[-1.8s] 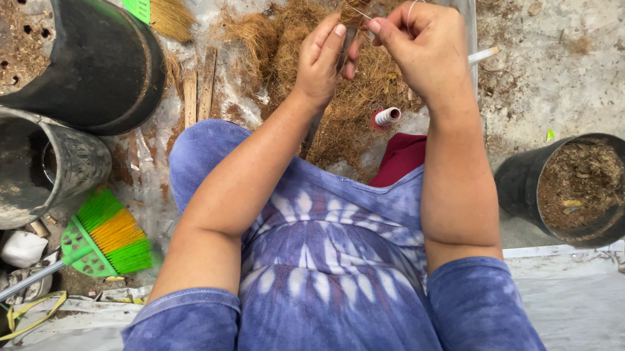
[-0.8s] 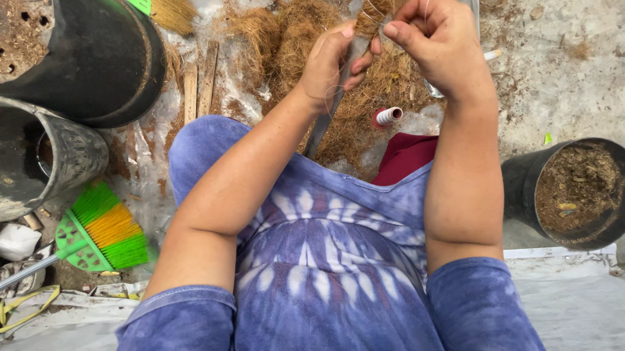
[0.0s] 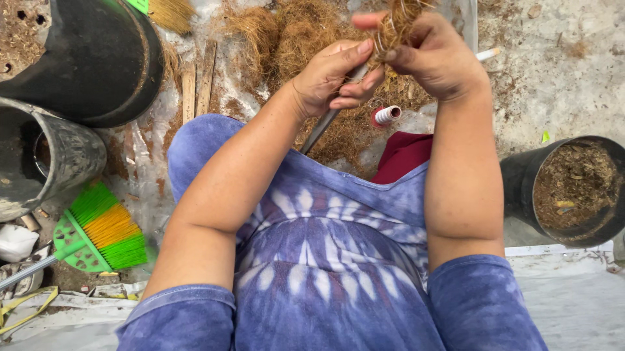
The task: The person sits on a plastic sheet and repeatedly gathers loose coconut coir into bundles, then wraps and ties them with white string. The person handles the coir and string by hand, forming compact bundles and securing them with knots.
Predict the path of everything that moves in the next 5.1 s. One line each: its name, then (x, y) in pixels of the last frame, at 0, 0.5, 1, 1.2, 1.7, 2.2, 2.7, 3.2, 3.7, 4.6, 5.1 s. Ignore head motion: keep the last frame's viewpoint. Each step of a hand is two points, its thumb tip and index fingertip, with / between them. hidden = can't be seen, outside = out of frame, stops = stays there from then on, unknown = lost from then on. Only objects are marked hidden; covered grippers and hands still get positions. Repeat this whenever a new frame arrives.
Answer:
coir-wrapped stick: (388, 39) (368, 29) (367, 27) (372, 31) (382, 33) (373, 28) (375, 27) (377, 33) (404, 64) (446, 129) (443, 138)
white string: (383, 41) (412, 11) (367, 22) (413, 16) (417, 16) (379, 36) (377, 28) (377, 30) hidden hidden hidden
left hand: (365, 38)/(367, 81) (348, 16)/(385, 65) (357, 30)/(371, 48) (355, 29)/(365, 64) (360, 33)/(390, 61) (353, 33)/(376, 60) (352, 27)/(368, 66) (343, 29)/(368, 73) (353, 38)/(349, 54) (303, 121)/(276, 107) (308, 145)/(303, 138)
right hand: (385, 52)/(362, 25) (377, 31)/(374, 33) (377, 33)/(377, 24) (380, 45)/(378, 25) (384, 44)/(382, 36) (399, 26)/(403, 23) (383, 29)/(403, 19) (383, 38)/(382, 36) (405, 64)/(407, 54) (435, 138)/(440, 134) (430, 150)/(432, 139)

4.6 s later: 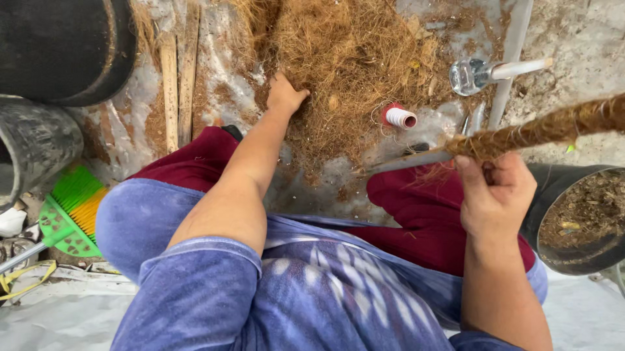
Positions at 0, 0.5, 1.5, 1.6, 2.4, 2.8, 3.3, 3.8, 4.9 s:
coir-wrapped stick: (478, 146) (472, 155) (470, 140) (466, 131) (386, 67) (353, 52) (410, 18) outside (415, 35)
white string: hidden hidden hidden hidden (413, 70) (394, 50) (459, 5) outside (460, 26)
tuft of coconut coir: (312, 98) (311, 110) (323, 23) (317, 11) (341, 50) (323, 42) (345, 24) (334, 29) (355, 41)
left hand: (309, 90)/(278, 69) (312, 119)/(307, 109) (324, 5)/(311, 5) outside (324, 75)/(333, 33) (332, 63)/(330, 28) (335, 68)/(338, 31) (304, 63)/(311, 25) (328, 55)/outside
right hand: (462, 155)/(469, 150) (454, 168)/(459, 153) (449, 154)/(456, 141) (446, 147)/(453, 133) (374, 96)/(379, 68) (353, 81)/(361, 59) (403, 40)/(416, 29) (434, 15)/outside (406, 58)/(412, 32)

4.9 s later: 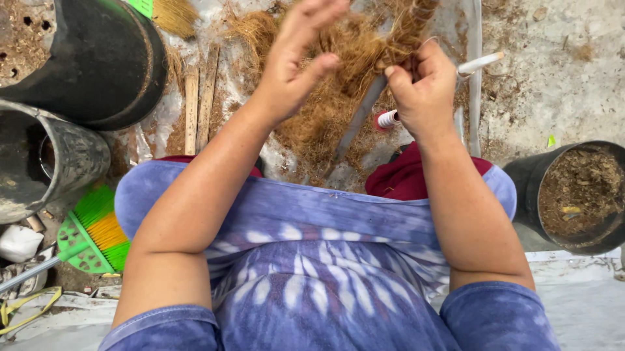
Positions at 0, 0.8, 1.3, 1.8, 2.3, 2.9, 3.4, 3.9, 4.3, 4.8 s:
coir-wrapped stick: (398, 51) (411, 55) (382, 63) (362, 38) (367, 28) (355, 50) (354, 44) (438, 67) (464, 59) (442, 46)
white string: (430, 40) (441, 45) (404, 54) (393, 28) (395, 22) (381, 45) (393, 39) (455, 49) (518, 58) (478, 43)
tuft of coconut coir: (355, 51) (313, 32) (248, 16) (338, 49) (338, 45) (339, 57) (339, 45) hidden hidden hidden
second tuft of coconut coir: hidden hidden hidden hidden hidden hidden hidden hidden (311, 123) (331, 82)
left hand: (336, 63)/(336, 15) (314, 42)/(314, 29) (240, 21)/outside (324, 57)/(344, 67) (338, 77)/(345, 64) (344, 79)/(346, 60) (336, 60)/(346, 51) (278, 35)/(252, 45) (321, 148)/(313, 125) (340, 72)/(338, 63)
right hand: (394, 68)/(395, 49) (408, 73)/(410, 60) (375, 80)/(376, 60) (361, 53)/(363, 22) (365, 43)/(367, 14) (343, 67)/(344, 53) (357, 51)/(355, 52) (443, 62)/(428, 71) (481, 53)/(472, 79) (434, 49)/(425, 49)

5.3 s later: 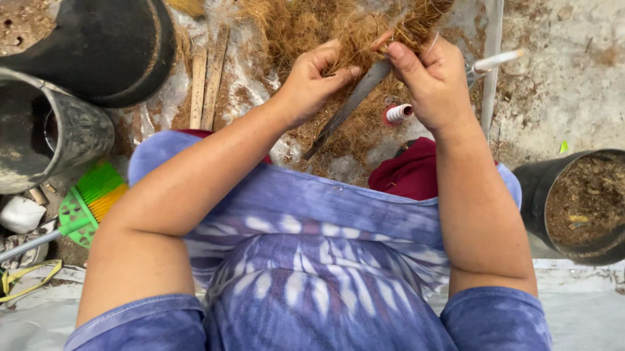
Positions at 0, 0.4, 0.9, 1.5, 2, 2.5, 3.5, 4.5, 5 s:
coir-wrapped stick: (404, 41) (414, 14) (401, 10) (371, 32) (365, 32) (363, 39) (350, 35) (348, 42) (354, 30)
white string: (433, 43) (448, 17) (444, 4) (419, 11) (411, 12) (413, 17) (351, 36) (366, 33) (370, 32)
second tuft of coconut coir: (357, 47) (365, 33) (370, 23) (363, 35) (357, 36) (357, 56) (354, 62) (345, 67) (348, 42)
left hand: (354, 73)/(363, 58) (359, 62)/(371, 44) (361, 46)/(363, 21) (370, 56)/(377, 32) (367, 59)/(366, 11) (336, 28)/(375, 13) (371, 39)/(361, 10) (326, 33)/(371, 33) (360, 43)/(367, 29)
right hand: (393, 47)/(382, 46) (409, 25)/(393, 24) (401, 10)/(390, 0) (363, 58)/(408, 51) (374, 37)/(391, 39) (375, 41)/(389, 45) (359, 46)/(360, 46) (375, 46)/(382, 43) (382, 39)/(386, 31)

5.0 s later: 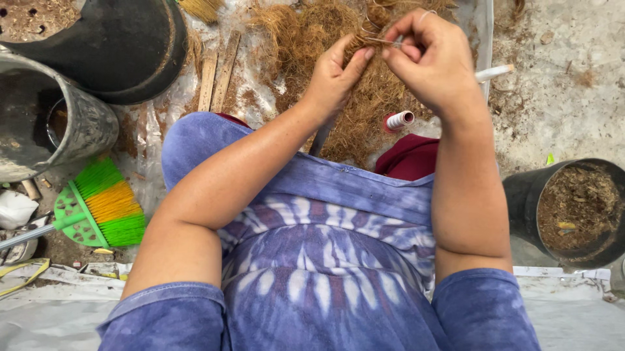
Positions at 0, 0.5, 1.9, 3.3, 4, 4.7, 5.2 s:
coir-wrapped stick: (363, 41) (349, 46) (385, 56) (400, 43) (412, 37) (411, 40) (420, 34)
white string: (381, 41) (349, 54) (421, 30) hidden hidden hidden hidden
second tuft of coconut coir: (357, 51) hidden (370, 86) (381, 79) (391, 75) (392, 75) (383, 63)
left hand: (369, 52)/(375, 41) (356, 55)/(342, 33) (359, 47)/(395, 68) (355, 44)/(390, 57) (368, 142)/(377, 56) (378, 119)/(370, 57) (344, 65)/(360, 56)
right hand: (391, 48)/(395, 40) (348, 74)/(360, 69) (390, 69)/(389, 49) (400, 53)/(401, 23) (425, 25)/(430, 32) (425, 31)/(427, 32) (441, 19)/(445, 40)

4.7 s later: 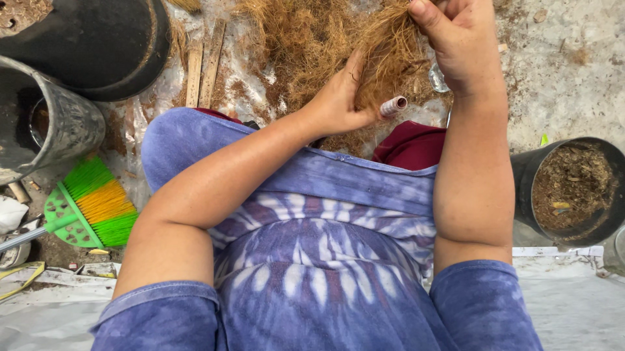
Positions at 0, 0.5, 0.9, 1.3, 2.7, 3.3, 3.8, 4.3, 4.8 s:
coir-wrapped stick: (402, 20) (412, 13) (401, 20) (406, 17) (381, 18) (373, 25) (377, 28) (380, 30) (373, 30)
second tuft of coconut coir: (385, 59) (374, 47) (372, 48) (369, 45) (369, 57) (354, 58) (360, 63) (359, 56) (357, 55)
left hand: (371, 106)/(361, 41) (335, 51)/(350, 40) (348, 41)/(342, 40) (351, 59)/(348, 17) (386, 110)/(350, 17) (346, 32)/(355, 28) (344, 52)/(359, 42) (368, 75)/(373, 73) (363, 84)/(368, 72)
right hand: (417, 9)/(419, 11) outside/(438, 19) (418, 6)/(423, 8) (428, 4)/(433, 1) (378, 16)/outside (365, 35)/outside (382, 29)/outside (382, 39)/(383, 1) (380, 27)/(382, 4)

